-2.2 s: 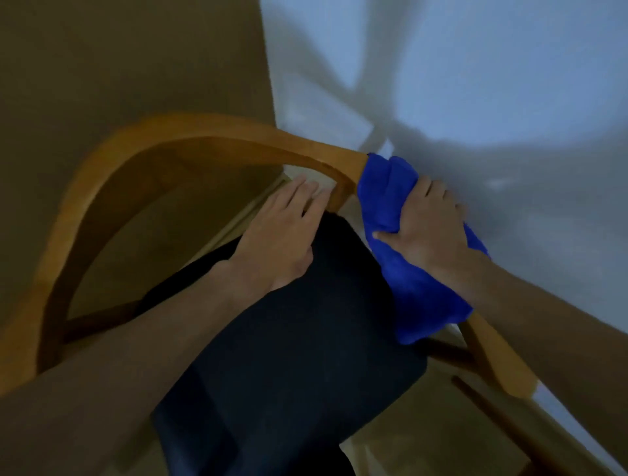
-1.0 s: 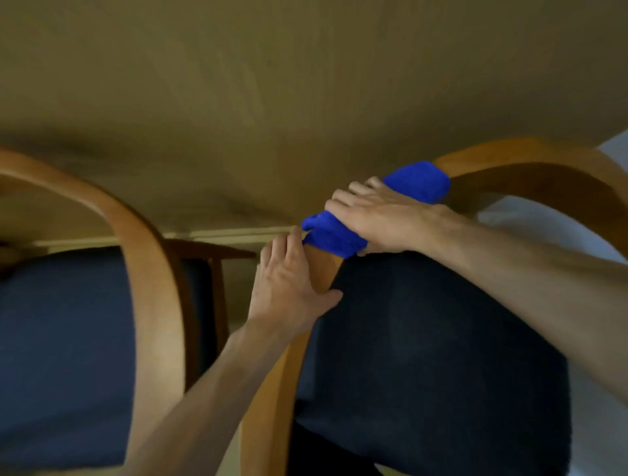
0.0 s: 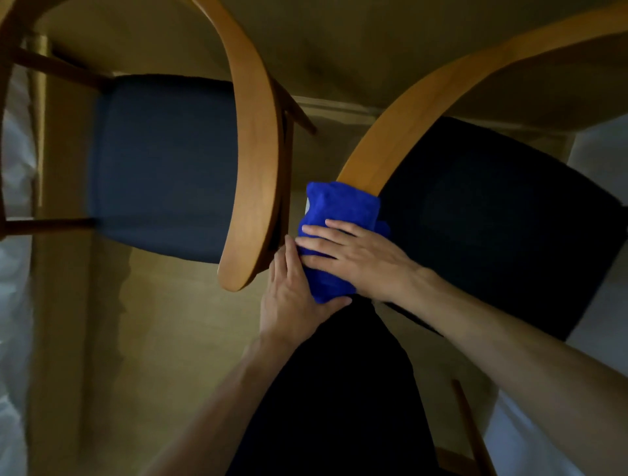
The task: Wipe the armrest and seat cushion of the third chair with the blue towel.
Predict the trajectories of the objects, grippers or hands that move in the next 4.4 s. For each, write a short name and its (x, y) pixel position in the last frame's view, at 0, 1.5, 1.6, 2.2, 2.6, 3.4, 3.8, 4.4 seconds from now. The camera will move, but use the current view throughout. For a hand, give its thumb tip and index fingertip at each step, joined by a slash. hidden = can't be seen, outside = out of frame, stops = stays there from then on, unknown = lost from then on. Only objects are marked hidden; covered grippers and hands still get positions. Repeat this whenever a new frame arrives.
blue towel: (339, 236) (618, 143) outside (453, 257) (440, 248) (442, 242) (537, 154) (492, 203)
left hand: (354, 298)/(295, 232) (578, 108)/(605, 83) (569, 132)/(599, 106) (421, 276)/(431, 266) (426, 213)/(428, 202) (432, 226)/(435, 208) (503, 143)/(519, 126) (471, 202)/(485, 167)
right hand: (338, 287)/(299, 250) outside outside (477, 315)/(481, 301) (477, 241)/(489, 225) (471, 244)/(480, 233) (547, 169)/(574, 144) (503, 218)/(520, 185)

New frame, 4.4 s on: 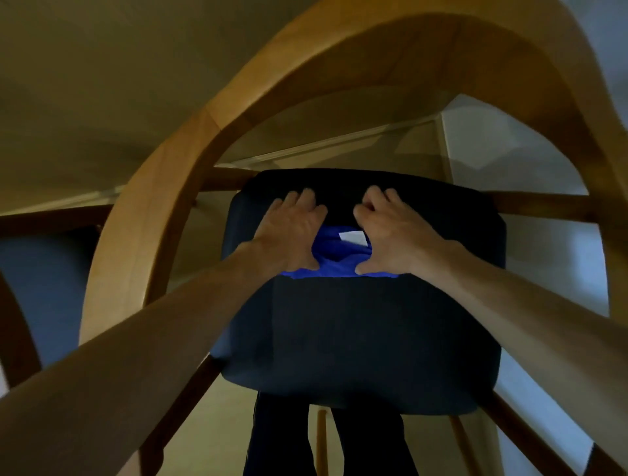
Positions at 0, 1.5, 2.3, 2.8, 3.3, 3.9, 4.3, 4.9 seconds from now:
blue towel: (339, 254) (362, 218) (430, 181) (420, 324) (455, 196) (524, 224) (481, 314) (345, 182)
left hand: (317, 261)/(318, 214) (339, 225)/(350, 206) (406, 177)/(429, 163) (395, 351)/(412, 328) (429, 199)/(460, 184) (502, 218)/(532, 201) (458, 321)/(476, 311) (317, 193)/(329, 169)
right hand: (356, 269)/(360, 223) (390, 239)/(372, 214) (461, 194)/(455, 174) (437, 336)/(428, 320) (481, 219)/(469, 194) (540, 251)/(547, 232) (500, 340)/(512, 316) (374, 193)/(360, 167)

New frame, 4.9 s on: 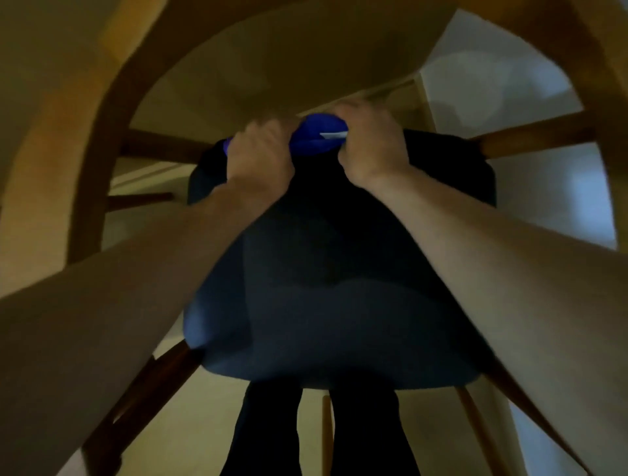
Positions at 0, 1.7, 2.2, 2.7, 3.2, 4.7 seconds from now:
blue towel: (309, 135) (203, 163) (231, 286) (224, 178) (256, 336) (280, 333)
left hand: (278, 150)/(289, 122) (172, 178)/(177, 174) (210, 310)/(211, 282) (192, 196)/(201, 185) (234, 358)/(235, 325) (258, 359)/(280, 326)
right hand: (342, 144)/(323, 116) (236, 164)/(211, 136) (263, 294)/(241, 266) (262, 185)/(238, 166) (284, 343)/(260, 318) (324, 360)/(308, 326)

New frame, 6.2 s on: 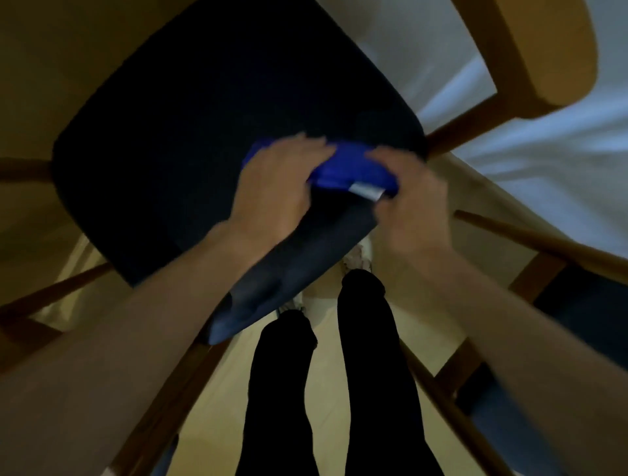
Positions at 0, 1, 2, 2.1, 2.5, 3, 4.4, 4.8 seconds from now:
blue towel: (332, 167) (351, 180) (377, 74) (374, 84) (374, 75) (369, 65) (154, 305) (234, 301)
left hand: (298, 181)/(322, 144) (312, 194)/(341, 153) (359, 66)/(378, 46) (353, 83)/(367, 71) (353, 64)/(381, 53) (344, 52)/(358, 54) (184, 333)/(148, 316) (262, 332)/(229, 308)
right hand: (383, 198)/(376, 151) (392, 218)/(388, 169) (392, 128)/(401, 70) (382, 142)/(390, 91) (399, 127)/(403, 79) (391, 110)/(386, 87) (167, 286)/(149, 294) (262, 260)/(235, 286)

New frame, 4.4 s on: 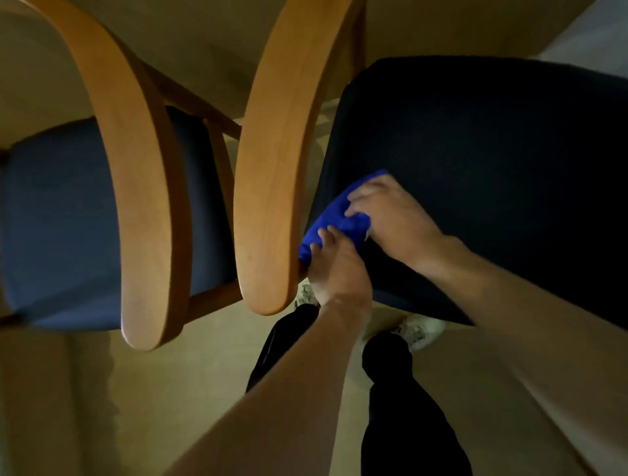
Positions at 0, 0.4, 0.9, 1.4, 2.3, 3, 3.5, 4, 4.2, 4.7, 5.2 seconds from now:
blue towel: (341, 218) (392, 273) (374, 148) (361, 173) (362, 231) (603, 260) (496, 277) (544, 208) (550, 136) (369, 265) (553, 96)
left hand: (335, 254)/(324, 219) (390, 314)/(380, 273) (393, 296)/(363, 252) (387, 315)/(361, 285) (414, 356)/(409, 339) (440, 356)/(443, 319) (421, 283)/(431, 243) (441, 208)/(466, 162) (430, 152)/(452, 100) (425, 160)/(443, 135) (548, 24)/(581, 24)
right hand: (368, 217)/(347, 208) (449, 272)/(404, 266) (392, 171)/(382, 121) (365, 161)/(359, 162) (366, 229)/(344, 226) (600, 312)/outside (474, 323)/(513, 295) (545, 247)/(592, 201) (557, 147)/(578, 113) (383, 285)/(370, 244) (559, 149)/(589, 39)

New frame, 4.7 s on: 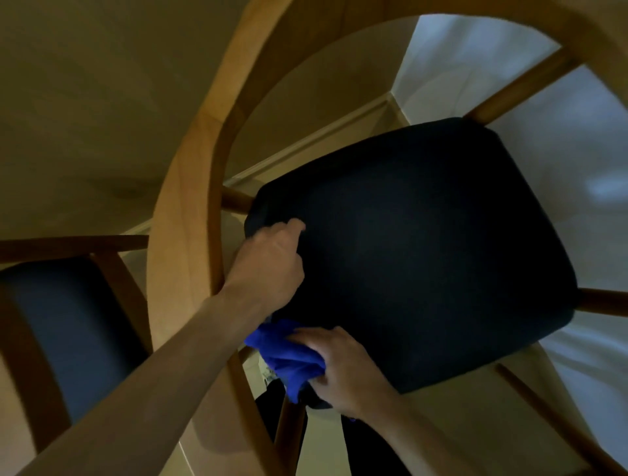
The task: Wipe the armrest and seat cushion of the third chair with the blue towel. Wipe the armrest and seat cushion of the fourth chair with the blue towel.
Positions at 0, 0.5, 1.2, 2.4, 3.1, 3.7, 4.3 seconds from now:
blue towel: (287, 355) (274, 275) outside outside outside hidden outside
left hand: (295, 247)/(304, 218) (242, 228)/(280, 206) outside outside outside unknown
right hand: (307, 369)/(281, 334) (269, 345)/(292, 214) outside outside/(34, 349) unknown

